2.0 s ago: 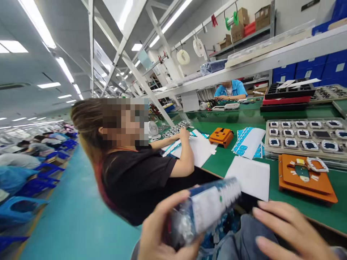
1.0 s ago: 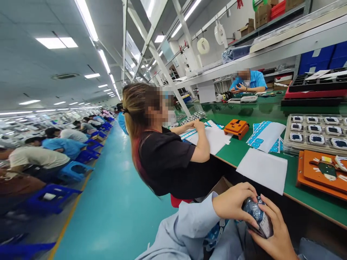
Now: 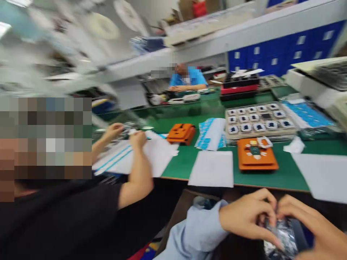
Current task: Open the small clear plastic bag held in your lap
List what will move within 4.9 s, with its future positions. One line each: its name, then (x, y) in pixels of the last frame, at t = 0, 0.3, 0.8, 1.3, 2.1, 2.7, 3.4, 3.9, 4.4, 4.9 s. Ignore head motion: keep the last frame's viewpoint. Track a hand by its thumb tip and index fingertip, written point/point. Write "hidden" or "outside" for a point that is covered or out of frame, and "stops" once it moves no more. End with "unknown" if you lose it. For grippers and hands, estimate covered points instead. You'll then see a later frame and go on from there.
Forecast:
small clear plastic bag of parts: (281, 240) (281, 235) (281, 239) (283, 248) (280, 240) (283, 245) (283, 248) (285, 255) outside (299, 257)
left hand: outside/(272, 234) (283, 221)/(270, 222) (276, 216)/(270, 224) (273, 225)/(278, 233) (273, 214)/(265, 223) (278, 215)/(267, 226) (276, 218)/(266, 227) (277, 221)/(268, 229) (282, 237)/(275, 245) (295, 229)/(281, 243)
right hand: (280, 259)/(272, 215) (284, 253)/(276, 215) (276, 230)/(274, 222) (276, 224)/(277, 228) (281, 225)/(281, 227) (281, 228)/(291, 241) (281, 233)/(285, 241) (286, 237)/(282, 242) (292, 249)/(289, 246) (280, 250)/(291, 245)

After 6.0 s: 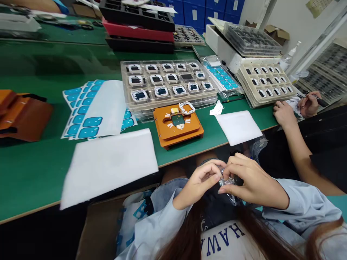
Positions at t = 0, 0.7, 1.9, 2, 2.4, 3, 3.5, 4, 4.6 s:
small clear plastic bag of parts: (228, 185) (225, 196) (222, 177) (222, 176) (219, 180) (228, 185) (226, 168) (225, 170) (222, 161)
left hand: (223, 176)/(218, 183) (220, 175)/(214, 186) (222, 183)/(224, 189) (221, 182)/(221, 190) (214, 181)/(221, 187) (224, 186)/(224, 193) (224, 171)/(225, 155) (220, 170)/(230, 159) (219, 162)/(224, 157)
right hand: (218, 192)/(228, 183) (222, 188)/(219, 193) (218, 195)/(227, 188) (217, 193)/(227, 188) (218, 189)/(224, 193) (227, 209)/(234, 204) (230, 173)/(231, 166) (229, 173)/(233, 171) (226, 165)/(229, 166)

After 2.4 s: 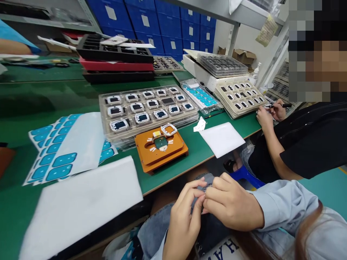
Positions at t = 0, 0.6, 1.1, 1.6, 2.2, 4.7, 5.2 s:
small clear plastic bag of parts: (204, 195) (213, 198) (212, 181) (211, 184) (208, 175) (201, 183) (193, 198)
left hand: (200, 197)/(207, 202) (210, 200)/(211, 207) (211, 184)/(212, 168) (205, 185)/(215, 172) (205, 176)/(210, 170) (203, 191)/(205, 189) (193, 209)/(200, 205)
right hand: (202, 204)/(210, 207) (213, 223)/(220, 216) (215, 185)/(215, 179) (214, 186)/(218, 183) (211, 178)/(214, 178) unknown

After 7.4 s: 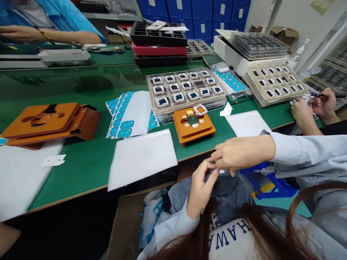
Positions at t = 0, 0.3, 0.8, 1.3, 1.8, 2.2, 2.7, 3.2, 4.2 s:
small clear plastic bag of parts: (217, 170) (216, 170) (215, 171) (217, 173) (216, 168) (213, 168) (215, 170) (211, 169) (212, 178)
left hand: (217, 169)/(217, 173) (220, 168)/(214, 169) (218, 169)/(214, 172) (218, 169)/(218, 171) (211, 165)/(208, 168) (211, 166)/(208, 167) (215, 166)/(212, 167) (207, 164)/(206, 163) unknown
right hand: (232, 175)/(216, 167) (229, 172)/(222, 166) (228, 173)/(216, 167) (228, 178)/(227, 176) (219, 173)/(218, 169) (218, 175)/(221, 172) (225, 174)/(229, 172) (216, 174)/(215, 172) (223, 176)/(228, 171)

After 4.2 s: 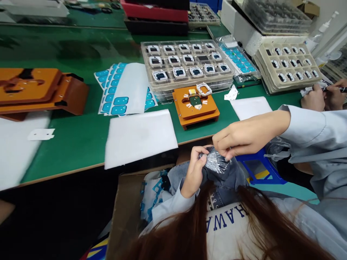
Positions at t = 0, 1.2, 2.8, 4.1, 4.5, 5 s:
small clear plastic bag of parts: (216, 162) (217, 173) (217, 173) (225, 171) stops
right hand: (227, 160)/(232, 156) (222, 160)/(220, 153) (250, 158)/(243, 159) (245, 180)/(237, 174) (245, 182)/(237, 178) (245, 184)/(236, 182)

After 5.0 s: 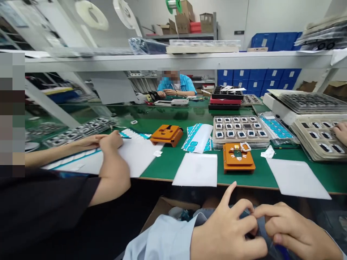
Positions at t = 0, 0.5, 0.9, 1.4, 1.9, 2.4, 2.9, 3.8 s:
small clear plastic bag of parts: (257, 225) (254, 231) (253, 224) (251, 219) (246, 215) (238, 213) (238, 214) (243, 200)
left hand: (257, 237)/(257, 244) (256, 239)/(248, 226) (249, 236)/(243, 227) (246, 238)/(239, 230) (233, 227)/(229, 230) (234, 226)/(230, 230) (229, 224)/(223, 221) (248, 206)/(244, 202)
right hand: (274, 243)/(267, 245) (258, 222)/(257, 233) (272, 219)/(268, 231) (271, 215)/(268, 223) (268, 220)/(265, 225) (248, 223)/(249, 221) (249, 212)/(255, 215) (249, 201)/(249, 209)

